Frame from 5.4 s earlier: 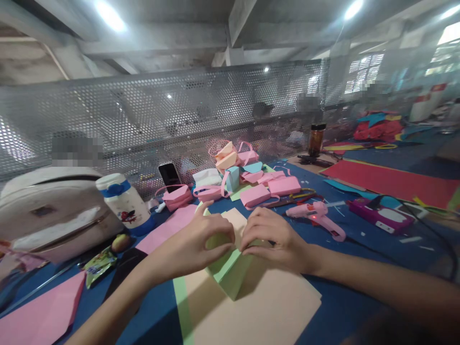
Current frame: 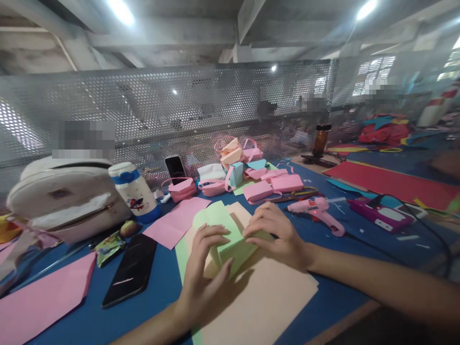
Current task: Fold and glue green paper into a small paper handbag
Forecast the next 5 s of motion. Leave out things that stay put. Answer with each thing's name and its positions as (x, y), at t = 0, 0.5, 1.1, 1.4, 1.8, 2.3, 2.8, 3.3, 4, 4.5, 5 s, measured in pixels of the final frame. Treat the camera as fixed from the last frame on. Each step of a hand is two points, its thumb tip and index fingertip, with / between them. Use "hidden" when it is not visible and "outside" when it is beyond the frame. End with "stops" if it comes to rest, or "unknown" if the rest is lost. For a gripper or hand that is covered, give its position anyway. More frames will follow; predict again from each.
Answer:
left hand: (226, 254)/(229, 245) (225, 255)/(231, 248) (223, 250)/(230, 251) (224, 249)/(230, 252) (226, 249)/(231, 252) (227, 248)/(233, 254) (228, 249)/(235, 255) stops
right hand: (246, 241)/(244, 238) (246, 242)/(245, 241) (246, 243)/(246, 243) stops

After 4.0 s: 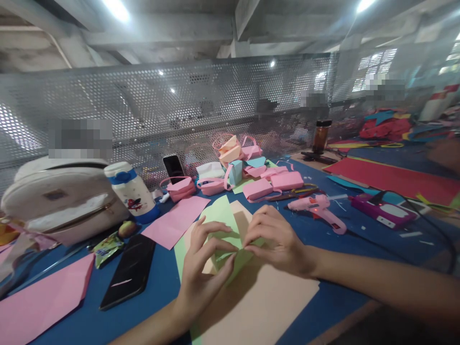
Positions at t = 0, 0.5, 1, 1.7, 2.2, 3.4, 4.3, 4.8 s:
left hand: (229, 249)/(234, 256) (229, 250)/(235, 256) (230, 248)/(236, 254) (224, 246)/(227, 248) (222, 247)/(226, 248) (220, 247)/(222, 249) (221, 248)/(225, 251) (222, 247)/(226, 250)
right hand: (244, 247)/(245, 247) (245, 247)/(245, 248) (245, 246)/(245, 247) (247, 234)/(248, 236) (246, 236)/(248, 237) (247, 234)/(247, 236) (245, 238)/(246, 240) (244, 239)/(246, 241)

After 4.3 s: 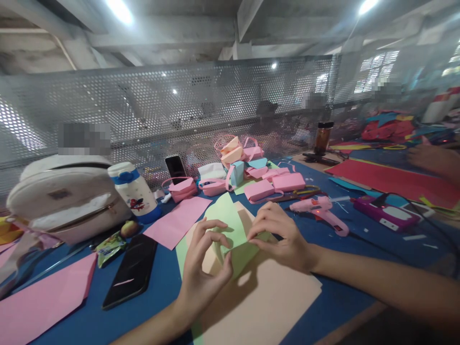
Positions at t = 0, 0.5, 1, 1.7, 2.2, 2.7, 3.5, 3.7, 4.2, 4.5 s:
left hand: (224, 249)/(228, 251) (225, 248)/(229, 251) (227, 249)/(234, 252) (228, 248)/(234, 255) (231, 251)/(236, 258) (232, 250)/(236, 257) (229, 246)/(232, 253) (228, 243)/(231, 250) (226, 241)/(229, 246) (225, 241)/(229, 245)
right hand: (248, 239)/(249, 241) (247, 240)/(249, 242) (245, 245)/(246, 245) (247, 244)/(247, 245) (247, 248)/(248, 248) (248, 248)/(250, 246) (248, 241)/(251, 241) (248, 237)/(251, 238) (249, 234)/(252, 236) (250, 232)/(251, 235)

